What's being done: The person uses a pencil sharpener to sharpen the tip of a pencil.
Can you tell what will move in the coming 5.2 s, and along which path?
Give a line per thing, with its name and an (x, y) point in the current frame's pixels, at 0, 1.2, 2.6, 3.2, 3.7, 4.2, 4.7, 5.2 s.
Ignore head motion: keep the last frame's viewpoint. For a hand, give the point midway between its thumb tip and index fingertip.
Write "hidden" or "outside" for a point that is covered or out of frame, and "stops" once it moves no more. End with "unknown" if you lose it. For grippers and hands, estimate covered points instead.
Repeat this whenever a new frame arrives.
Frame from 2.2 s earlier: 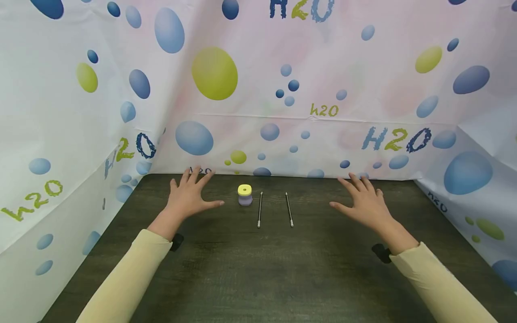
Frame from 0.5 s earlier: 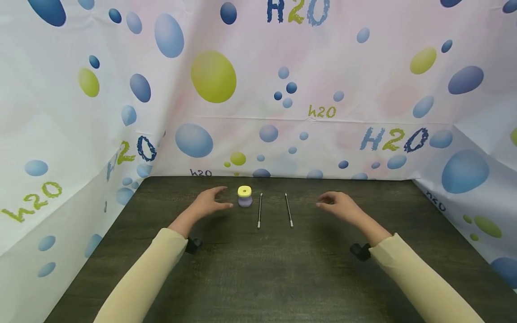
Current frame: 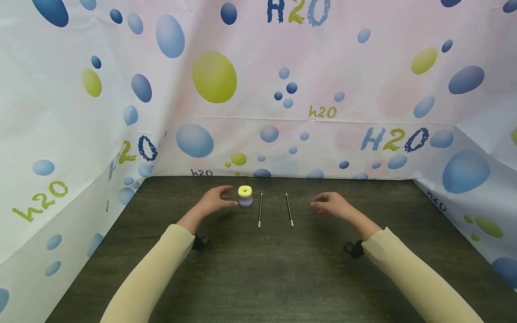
left hand: (234, 195) (240, 194) (244, 196) stops
right hand: (312, 205) (296, 204) (290, 206) (288, 208) (288, 208) (289, 206) (291, 206) (293, 205)

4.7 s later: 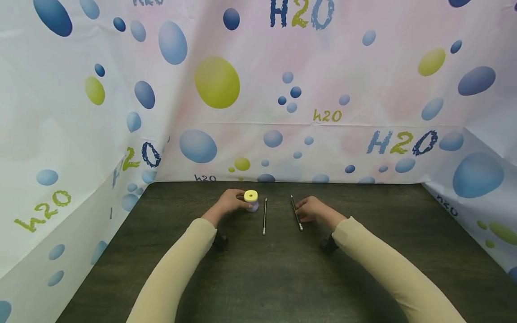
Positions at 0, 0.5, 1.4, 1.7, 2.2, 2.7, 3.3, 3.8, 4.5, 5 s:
purple pencil sharpener with yellow lid: (251, 200) (250, 199) (244, 194) (244, 191) (246, 188) (243, 185) (245, 185) (250, 186) (254, 194) (259, 201)
black pencil with white eraser: (296, 213) (298, 211) (302, 204) (306, 202) (310, 198) (315, 193) (319, 194) (323, 196) (317, 205) (311, 211)
left hand: (249, 201) (249, 199) (243, 194) (242, 192) (244, 187) (241, 183) (242, 183) (248, 187) (252, 193) (257, 201)
right hand: (296, 211) (298, 210) (303, 200) (306, 198) (309, 193) (314, 188) (317, 190) (321, 192) (315, 201) (309, 208)

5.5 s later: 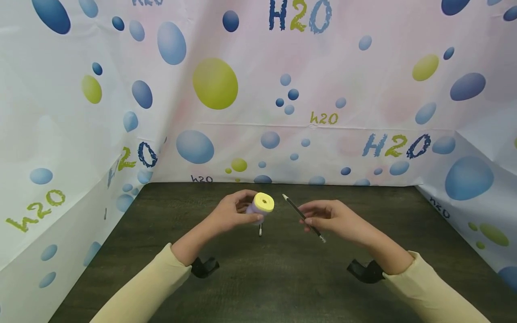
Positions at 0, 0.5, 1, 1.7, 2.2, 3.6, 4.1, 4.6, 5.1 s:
purple pencil sharpener with yellow lid: (260, 205) (265, 211) (266, 214) (266, 217) (266, 221) (266, 227) (265, 225) (266, 226) (270, 224)
left hand: (259, 207) (265, 211) (267, 214) (267, 218) (268, 223) (269, 224) (267, 221) (269, 222) (275, 227)
right hand: (302, 216) (299, 222) (298, 227) (299, 227) (298, 229) (289, 229) (297, 222) (297, 224) (297, 232)

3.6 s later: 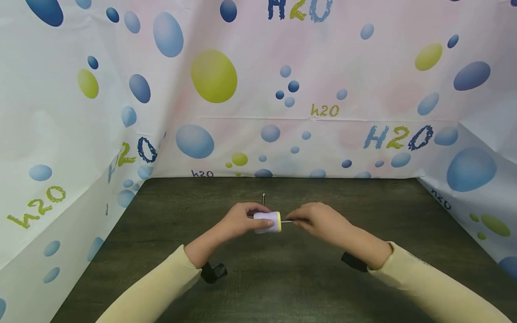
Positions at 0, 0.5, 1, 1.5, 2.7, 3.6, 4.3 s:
black pencil with white eraser: (300, 221) (300, 214) (301, 217) (304, 219) (304, 215) (300, 209) (301, 215)
left hand: (270, 219) (267, 215) (270, 216) (276, 222) (274, 216) (268, 208) (270, 213)
right hand: (290, 223) (298, 216) (298, 219) (298, 225) (299, 218) (296, 216) (299, 214)

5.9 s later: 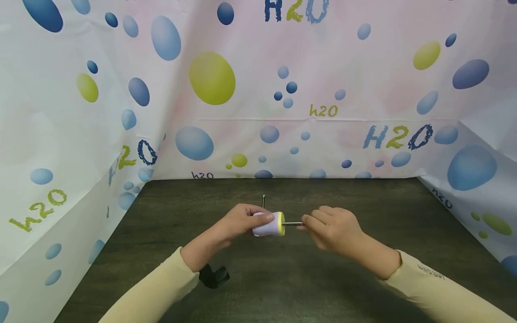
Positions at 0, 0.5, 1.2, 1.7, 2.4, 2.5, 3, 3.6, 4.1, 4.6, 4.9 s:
purple pencil sharpener with yellow lid: (269, 224) (271, 222) (264, 215) (266, 217) (264, 218) (263, 217) (265, 220) (268, 219) (261, 213) stops
black pencil with white eraser: (303, 223) (304, 227) (298, 214) (298, 216) (298, 221) (297, 218) (298, 220) (300, 227) (295, 215) (297, 220) (296, 220)

